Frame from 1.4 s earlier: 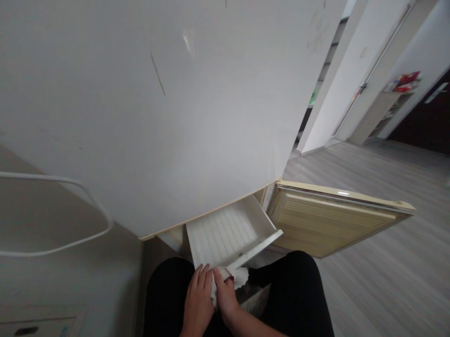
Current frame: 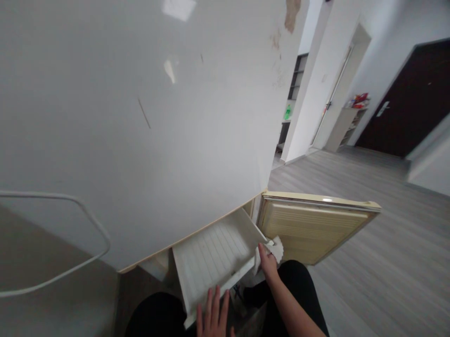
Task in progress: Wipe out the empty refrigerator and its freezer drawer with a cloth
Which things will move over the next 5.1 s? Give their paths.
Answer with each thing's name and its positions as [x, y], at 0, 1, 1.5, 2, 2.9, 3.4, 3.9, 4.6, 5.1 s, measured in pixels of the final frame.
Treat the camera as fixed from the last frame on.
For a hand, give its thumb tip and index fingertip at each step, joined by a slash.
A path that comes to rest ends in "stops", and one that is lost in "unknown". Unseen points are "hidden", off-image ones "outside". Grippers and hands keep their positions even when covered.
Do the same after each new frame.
white cloth: [271, 251] [248, 284] [244, 286] [241, 289] [238, 293] [238, 292] [238, 292] [238, 291] [270, 258]
left hand: [222, 322]/[225, 291] outside/[231, 314] [227, 323]/[221, 303] [217, 305]/[222, 298] [223, 312]/[219, 311] [221, 309]/[219, 308] [221, 309]/[220, 307] [221, 308]/[220, 308] [215, 308]/[219, 300]
right hand: [261, 244]/[261, 245] [250, 265]/[235, 265] unknown

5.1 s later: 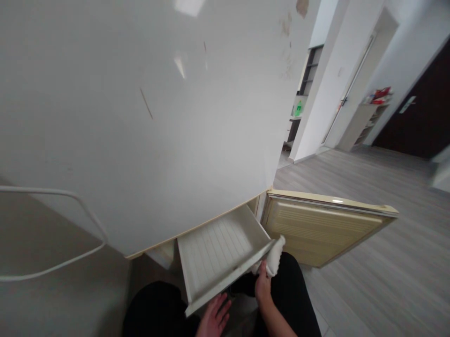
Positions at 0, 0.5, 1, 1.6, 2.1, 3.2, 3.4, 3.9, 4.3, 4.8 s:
white cloth: [272, 257] [235, 277] [278, 249] [281, 254] [284, 255] stops
white plastic freezer drawer: [221, 255] [221, 255] [219, 251] [221, 233] [221, 221] [211, 229] [211, 229] [211, 229] hidden hidden
white plastic freezer drawer: hidden hidden hidden hidden [226, 231] [215, 238] [215, 238] [216, 236] [223, 252] [226, 256]
left hand: [215, 301]/[219, 294] [213, 300]/[220, 291] [222, 282]/[232, 277] unknown
right hand: [262, 264]/[255, 257] [225, 302]/[219, 279] [278, 270]/[274, 259] [278, 263]/[276, 258] [280, 264]/[277, 258] [280, 263]/[278, 262] [280, 264]/[278, 262] [279, 263]/[277, 261] [280, 264]/[279, 264] [280, 264]/[282, 269]

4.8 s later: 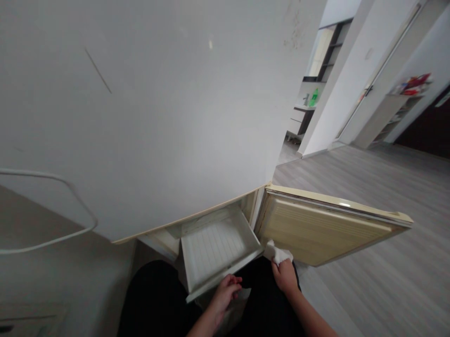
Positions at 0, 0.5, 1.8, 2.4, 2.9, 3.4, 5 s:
white cloth: [278, 254] [279, 253] [278, 252] [282, 254] [280, 254] [229, 231] [203, 241]
left hand: [241, 284]/[235, 283] [219, 276]/[218, 277] [223, 285]/[226, 268] [221, 284]/[224, 271] [222, 287]/[227, 271] [206, 316]/[207, 285] unknown
right hand: [273, 260]/[274, 265] [273, 260]/[274, 264] [274, 259]/[274, 263] [275, 261]/[278, 266] [279, 259]/[281, 269] [213, 241]/[214, 242] [198, 255]/[196, 242]

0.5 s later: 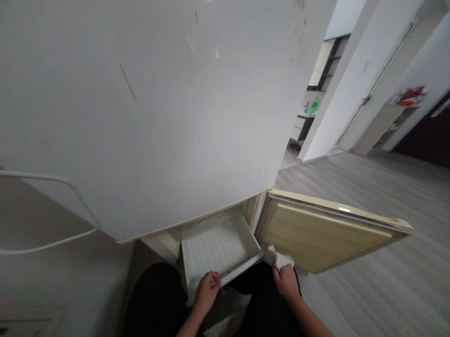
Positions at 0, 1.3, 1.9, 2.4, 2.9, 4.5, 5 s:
white cloth: [279, 258] [278, 257] [282, 259] [280, 259] [229, 234] [202, 244] [221, 244]
left hand: [219, 280]/[218, 281] [223, 290]/[226, 272] [220, 289]/[223, 275] [221, 292]/[226, 275] [204, 322]/[206, 289] unknown
right hand: [274, 265]/[274, 269] [274, 264]/[274, 268] [276, 266]/[278, 271] [279, 264]/[281, 275] [213, 244]/[214, 245] [198, 258]/[196, 245] [217, 254]/[225, 229]

